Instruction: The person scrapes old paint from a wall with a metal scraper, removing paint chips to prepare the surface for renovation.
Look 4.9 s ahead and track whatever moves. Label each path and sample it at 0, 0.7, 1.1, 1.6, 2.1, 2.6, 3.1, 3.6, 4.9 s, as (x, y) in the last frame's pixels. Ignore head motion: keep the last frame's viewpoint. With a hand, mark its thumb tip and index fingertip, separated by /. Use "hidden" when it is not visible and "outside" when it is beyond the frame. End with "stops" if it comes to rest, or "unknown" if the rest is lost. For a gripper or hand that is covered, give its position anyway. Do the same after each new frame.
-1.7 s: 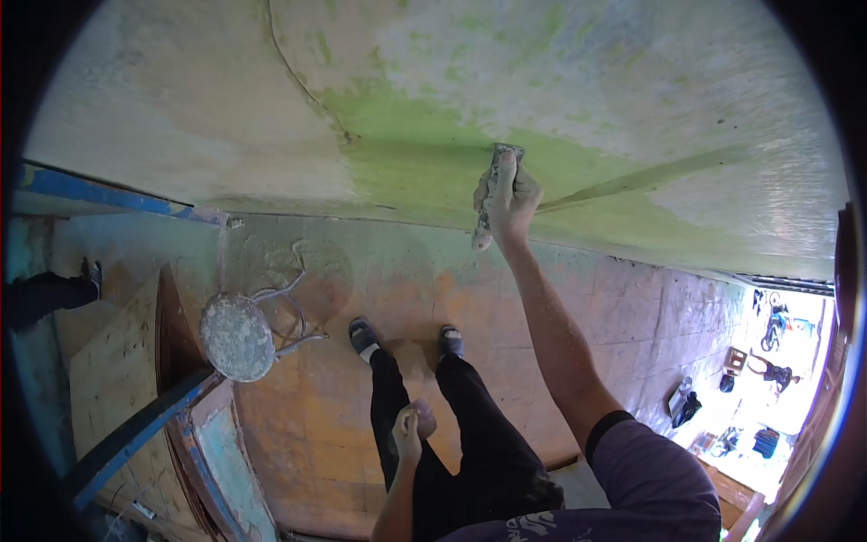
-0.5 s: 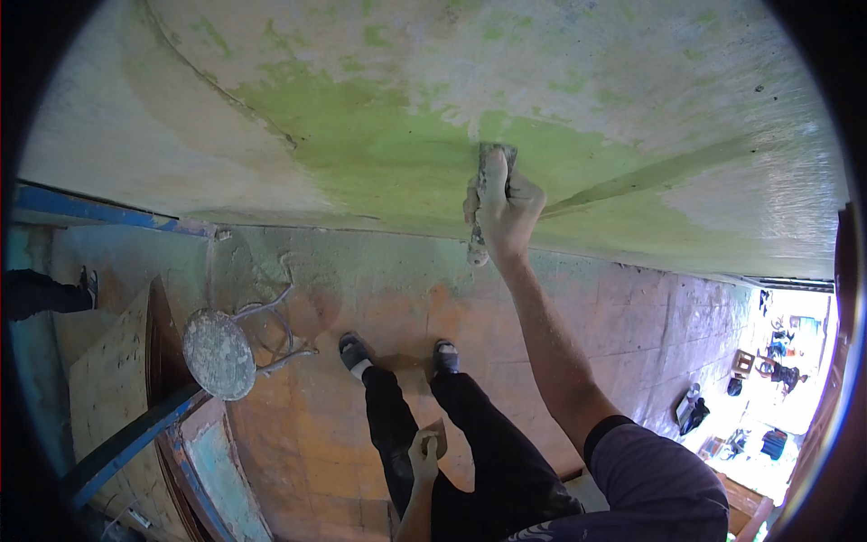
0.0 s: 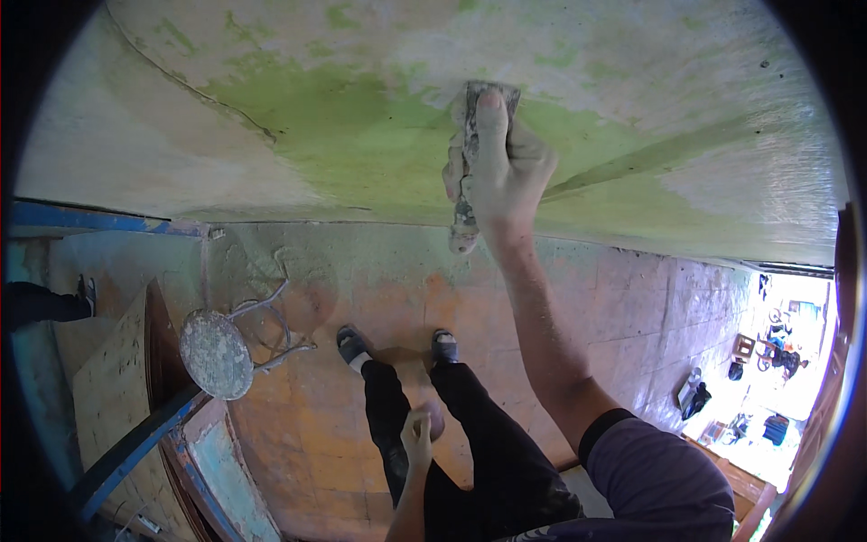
narrow plaster-crusted metal scraper: (473, 163) (492, 152) (471, 176) (478, 205) (503, 207) (519, 163) (492, 180) (493, 195) (521, 195)
wide rusty-bladed putty knife: (431, 420) (485, 262) (484, 278) (483, 295) (503, 304) (522, 279) (504, 292) (496, 293) (516, 303)
left hand: (428, 418)/(430, 415) (483, 222)/(484, 226) (474, 233)/(472, 243) (480, 238)/(473, 252) (501, 250)/(490, 268) (510, 219)/(502, 241) (496, 232)/(483, 244) (490, 230)/(482, 255) (513, 240)/(505, 265)
right hand: (487, 113)/(472, 163) (500, 115)/(480, 157) (480, 151)/(470, 184) (496, 160)/(486, 193) (519, 173)/(506, 208) (540, 132)/(524, 175) (512, 141)/(499, 184) (510, 146)/(497, 187) (531, 154)/(513, 188)

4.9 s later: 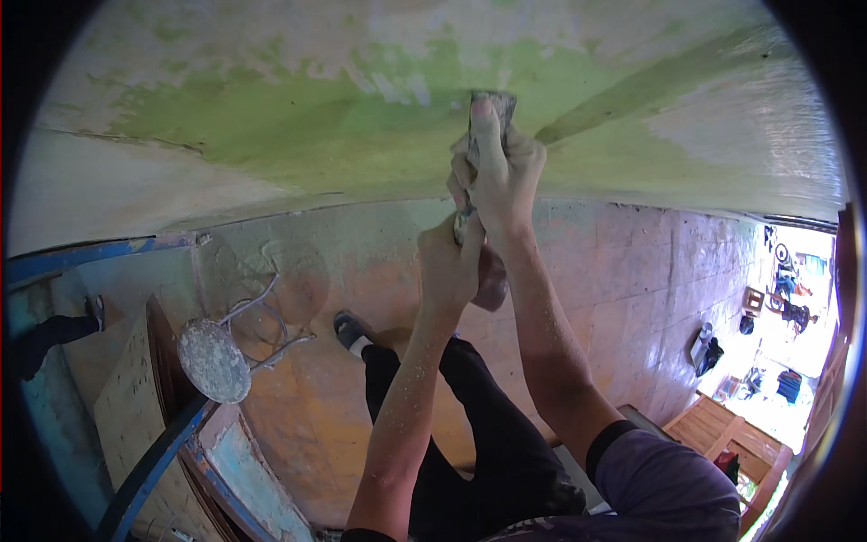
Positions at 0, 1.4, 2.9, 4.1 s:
narrow plaster-crusted metal scraper: (477, 160) (445, 177) (196, 99) (443, 415)
wide rusty-bladed putty knife: (489, 282) (459, 283) (424, 299) hidden
left hand: (477, 212)/(474, 240) (449, 221)/(445, 247) (391, 245)/(408, 277) (320, 435)/(318, 410)
right hand: (477, 111)/(462, 154) (441, 126)/(438, 176) (190, 101)/(204, 91) (431, 351)/(430, 372)

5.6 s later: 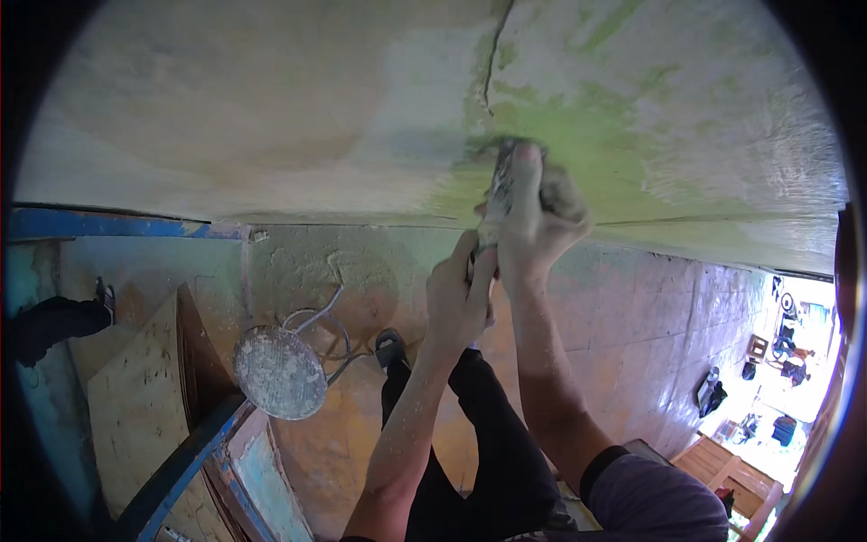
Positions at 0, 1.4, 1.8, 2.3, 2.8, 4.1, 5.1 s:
narrow plaster-crusted metal scraper: (500, 194) (485, 189) (485, 200) (484, 205) (508, 179) (506, 168) (519, 179)
wide rusty-bladed putty knife: (488, 312) (487, 309) (484, 311) (480, 314) (502, 296) (506, 293) (522, 297)
left hand: (486, 247)/(485, 256) (483, 236)/(483, 246) (482, 239)/(482, 249) (480, 246)/(477, 255) (497, 233)/(494, 242) (498, 231)/(501, 230) (515, 228)/(514, 229)
right hand: (518, 150)/(506, 175) (507, 140)/(499, 161) (508, 146)/(498, 156) (497, 169)/(490, 182) (522, 151)/(514, 173) (529, 142)/(518, 171) (545, 138)/(530, 170)

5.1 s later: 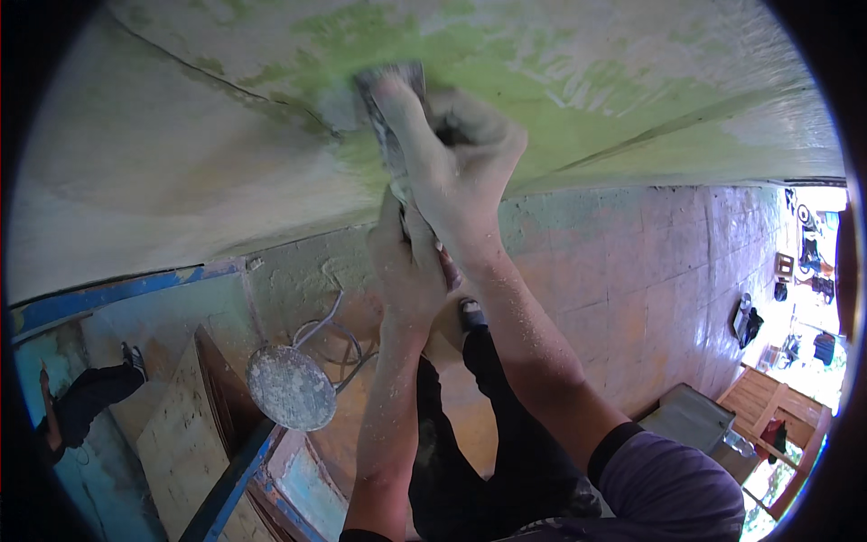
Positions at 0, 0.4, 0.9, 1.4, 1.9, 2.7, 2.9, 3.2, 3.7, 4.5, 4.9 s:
narrow plaster-crusted metal scraper: (393, 142) (423, 175) (443, 176) (443, 281) (523, 391) (526, 193) (479, 170) (483, 160) (498, 168) (527, 153) (505, 145)
wide rusty-bladed putty knife: (448, 268) (454, 279) (467, 279) (459, 369) (377, 487) (494, 425) (540, 408) (541, 421) (556, 407) stops
left hand: (414, 195)/(426, 195) (433, 216)/(439, 218) (446, 218)/(452, 225) (456, 321)/(456, 313) (378, 446)/(382, 440) (475, 380)/(477, 371) (517, 371)/(517, 363) (521, 384)/(522, 379) (532, 378)/(538, 374) (521, 382)/(530, 379) (523, 378)/(532, 375)
right hand: (384, 90)/(390, 130) (423, 127)/(421, 155) (453, 127)/(454, 163) (440, 292)/(450, 296) (524, 386)/(515, 393) (513, 206)/(490, 164) (476, 167)/(451, 133) (492, 162)/(465, 138) (502, 169)/(469, 141) (545, 155)/(515, 118) (525, 152)/(494, 113)

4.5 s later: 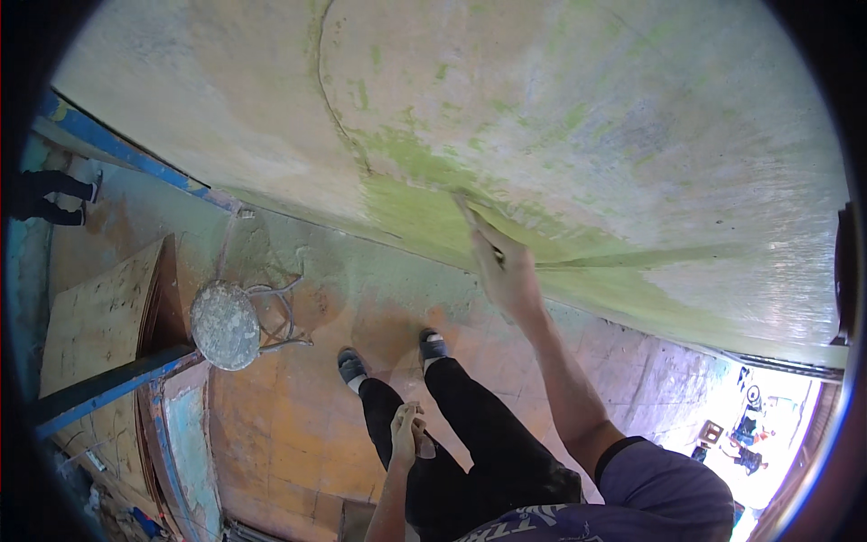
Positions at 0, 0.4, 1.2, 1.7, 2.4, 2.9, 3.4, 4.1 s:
narrow plaster-crusted metal scraper: (477, 237) (464, 226) (439, 218) (432, 220) (447, 206) (443, 209) (412, 205) (442, 256)
wide rusty-bladed putty knife: (423, 442) (426, 440) (422, 446) (401, 455) (384, 472) (389, 474) (377, 476) (287, 434)
left hand: (410, 409)/(418, 411) (413, 408)/(422, 410) (408, 414)/(417, 414) (385, 424)/(395, 421) (353, 445)/(364, 437) (347, 450)/(358, 437) (336, 454)/(345, 439) (254, 392)/(269, 390)
right hand: (486, 244)/(482, 213) (474, 236)/(469, 205) (449, 227)/(448, 209) (445, 225)/(447, 223) (449, 204)/(451, 209) (446, 211)/(450, 215) (417, 207)/(423, 203) (437, 242)/(431, 242)

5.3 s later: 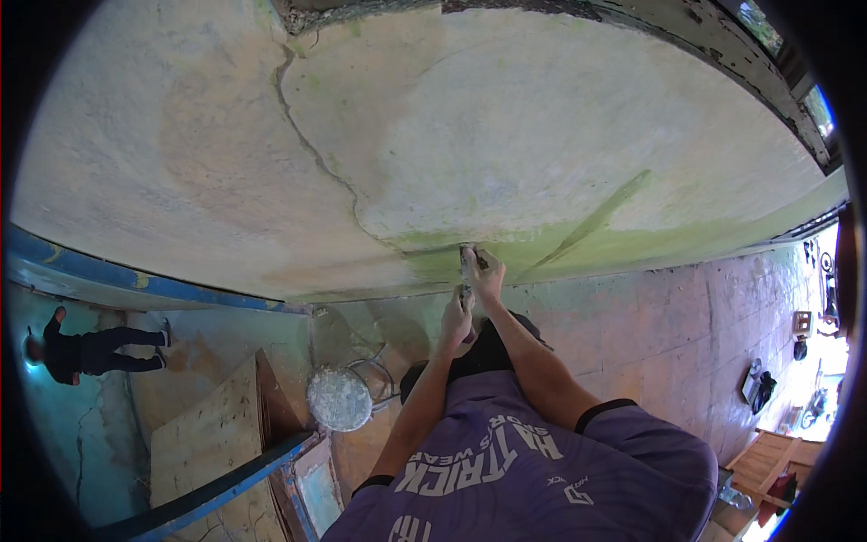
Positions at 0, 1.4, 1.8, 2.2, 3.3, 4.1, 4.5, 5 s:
narrow plaster-crusted metal scraper: (466, 272) (451, 269) (436, 267) (431, 265) (429, 278) (425, 280) (422, 275) (406, 267)
wide rusty-bladed putty knife: (470, 333) (453, 328) hidden hidden (440, 346) (438, 344) (433, 343) (429, 330)
left hand: (465, 293)/(460, 284) (453, 289)/(442, 279) (440, 291)/(430, 283) (437, 293)/(424, 285) (437, 305)/(434, 304) (432, 302)/(428, 299) (429, 304)/(421, 299) (414, 289)/(409, 285)
right hand: (464, 251)/(467, 255) (454, 247)/(457, 255) (435, 244)/(439, 250) (430, 244)/(437, 255) (429, 256)/(437, 267) (423, 256)/(429, 262) (416, 255)/(427, 266) (402, 243)/(412, 253)

